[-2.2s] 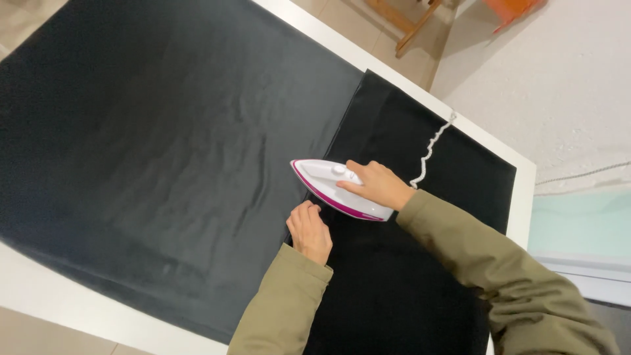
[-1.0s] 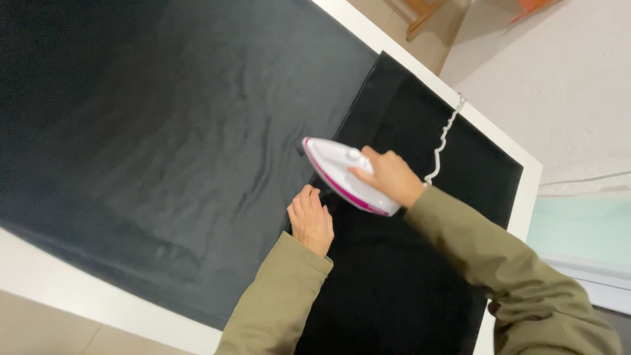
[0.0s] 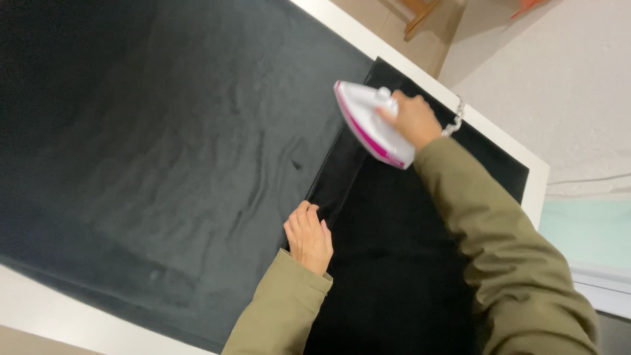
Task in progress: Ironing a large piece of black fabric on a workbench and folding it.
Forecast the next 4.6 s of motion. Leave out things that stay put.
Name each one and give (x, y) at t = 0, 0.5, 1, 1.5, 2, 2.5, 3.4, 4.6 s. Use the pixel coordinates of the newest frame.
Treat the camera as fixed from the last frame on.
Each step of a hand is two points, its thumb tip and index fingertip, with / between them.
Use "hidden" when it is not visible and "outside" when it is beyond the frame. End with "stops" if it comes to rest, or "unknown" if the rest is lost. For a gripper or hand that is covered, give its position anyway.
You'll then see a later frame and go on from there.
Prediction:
white and pink clothes iron: (373, 123) (392, 90) (375, 135) (323, 215) (310, 261) (296, 287) (295, 287) (318, 228)
large black fabric: (258, 176) (258, 176) (258, 176) (252, 198) (242, 217) (241, 234) (248, 228) (244, 226)
left hand: (324, 223)/(316, 205) (324, 218)/(316, 200) (319, 224)/(311, 206) (276, 301)/(260, 280) (234, 347)/(221, 347) stops
right hand: (377, 110)/(391, 99) (394, 68)/(405, 63) (376, 121)/(379, 116) (321, 207)/(336, 194) (306, 255)/(321, 246) (297, 287)/(312, 269) (295, 287)/(309, 269) (319, 220)/(337, 206)

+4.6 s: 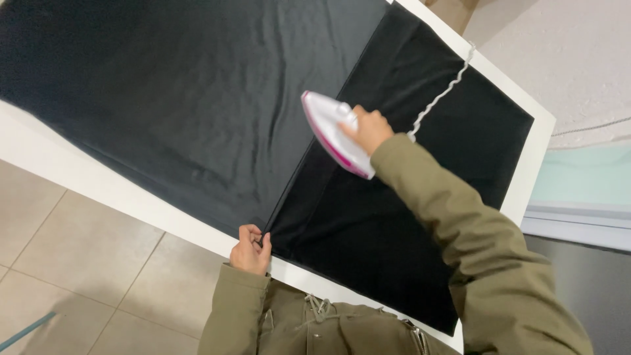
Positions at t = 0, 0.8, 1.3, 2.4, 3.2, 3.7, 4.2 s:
white and pink clothes iron: (337, 134) (307, 200) (285, 222) (286, 233) (281, 226) (291, 219) (293, 199)
left hand: (269, 235)/(257, 233) (267, 235)/(254, 234) (259, 238)/(247, 237) (261, 241)/(248, 243) (259, 243)/(246, 246) (260, 243)/(250, 245) (291, 237)/(266, 215)
right hand: (339, 124)/(355, 115) (306, 206)/(315, 187) (290, 234)/(300, 212) (288, 242)/(301, 224) (282, 239)/(295, 219) (290, 228)/(304, 210) (291, 207)/(304, 188)

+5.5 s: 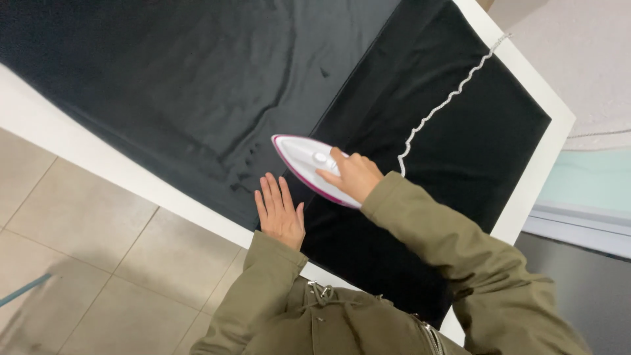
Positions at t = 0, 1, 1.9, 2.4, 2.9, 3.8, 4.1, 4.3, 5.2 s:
white and pink clothes iron: (317, 170) (414, 91) outside outside (555, 47) (549, 95) (439, 188) (493, 186) (442, 275)
left hand: (302, 204)/(280, 179) (303, 198)/(282, 171) (357, 134)/(360, 100) (356, 123)/(359, 90) (353, 120)/(357, 87) (318, 144)/(323, 111) (302, 190)/(305, 161) (303, 203)/(300, 174) (273, 205)/(276, 183)
right hand: (319, 174)/(332, 155) (393, 108)/(410, 101) (439, 31)/(454, 29) (420, 88)/(429, 77) (533, 53)/(552, 55) (421, 132)/(429, 121) (354, 214)/(363, 197) (425, 185)/(441, 182) (348, 257)/(355, 234)

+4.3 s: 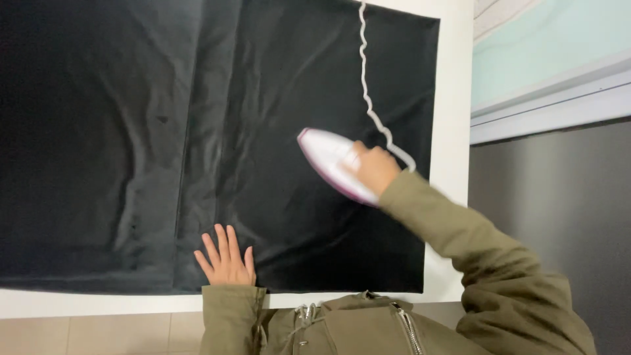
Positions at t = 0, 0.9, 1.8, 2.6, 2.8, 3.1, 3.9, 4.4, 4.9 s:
white and pink clothes iron: (338, 165) (323, 279) (452, 74) outside outside outside outside outside hidden
large black fabric: (192, 143) (192, 143) (192, 143) (192, 143) (192, 143) (192, 143) (211, 153) (199, 163) (236, 147)
left hand: (249, 248)/(228, 228) (224, 267)/(214, 249) (356, 237)/(359, 207) (363, 219)/(369, 197) (364, 222)/(369, 198) (362, 225)/(367, 199) (223, 271)/(201, 279) (252, 291)/(237, 276) unknown
right hand: (338, 164)/(352, 150) (306, 273)/(304, 246) (421, 83)/(431, 81) outside outside outside (383, 58)/(385, 44) (261, 56)/(258, 29) (226, 33)/(229, 7)

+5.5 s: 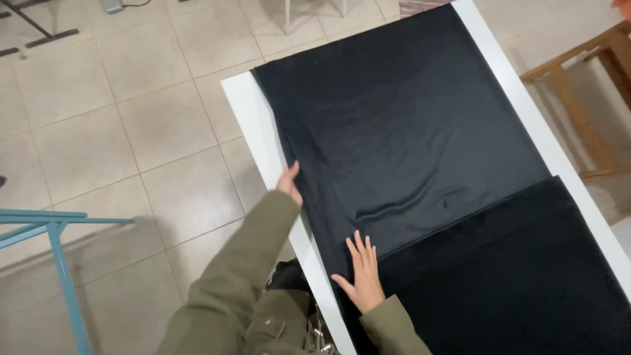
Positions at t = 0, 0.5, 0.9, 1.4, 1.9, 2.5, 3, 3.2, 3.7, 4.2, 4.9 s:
large black fabric: (439, 192) (434, 201) (421, 192) (419, 201) (410, 196) (416, 199) (396, 178) stops
left hand: (297, 166)/(298, 159) (269, 84)/(272, 81) (239, 92)/(234, 87) (250, 98)/(258, 104) (243, 73)/(253, 72) (235, 98)/(234, 85) (261, 107)/(259, 83) (261, 108)/(259, 85) (257, 129)/(258, 104) (258, 135)/(256, 107) (261, 115)/(259, 93)
right hand: (336, 277)/(349, 244) (347, 289)/(355, 260) (350, 282)/(357, 269) (285, 208)/(291, 197) (285, 211)/(300, 205) (292, 208)/(299, 207) (297, 82)/(296, 59) (356, 53)/(364, 31) (406, 38)/(417, 21) (411, 81)/(420, 61) (412, 138)/(429, 122)

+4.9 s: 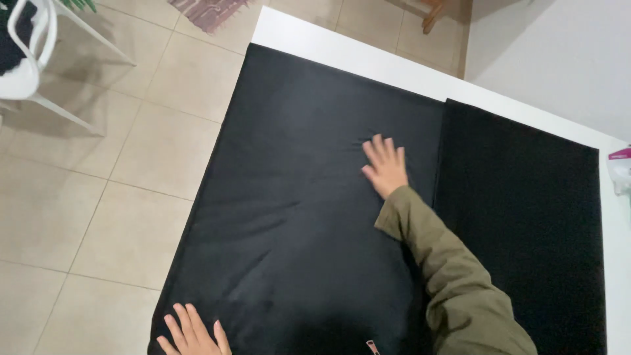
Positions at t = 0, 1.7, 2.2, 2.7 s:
large black fabric: (365, 222) (365, 222) (398, 184) (394, 203)
right hand: (356, 174)/(357, 149) (439, 122)/(448, 94) (435, 88)/(435, 75) (521, 50)/(512, 48)

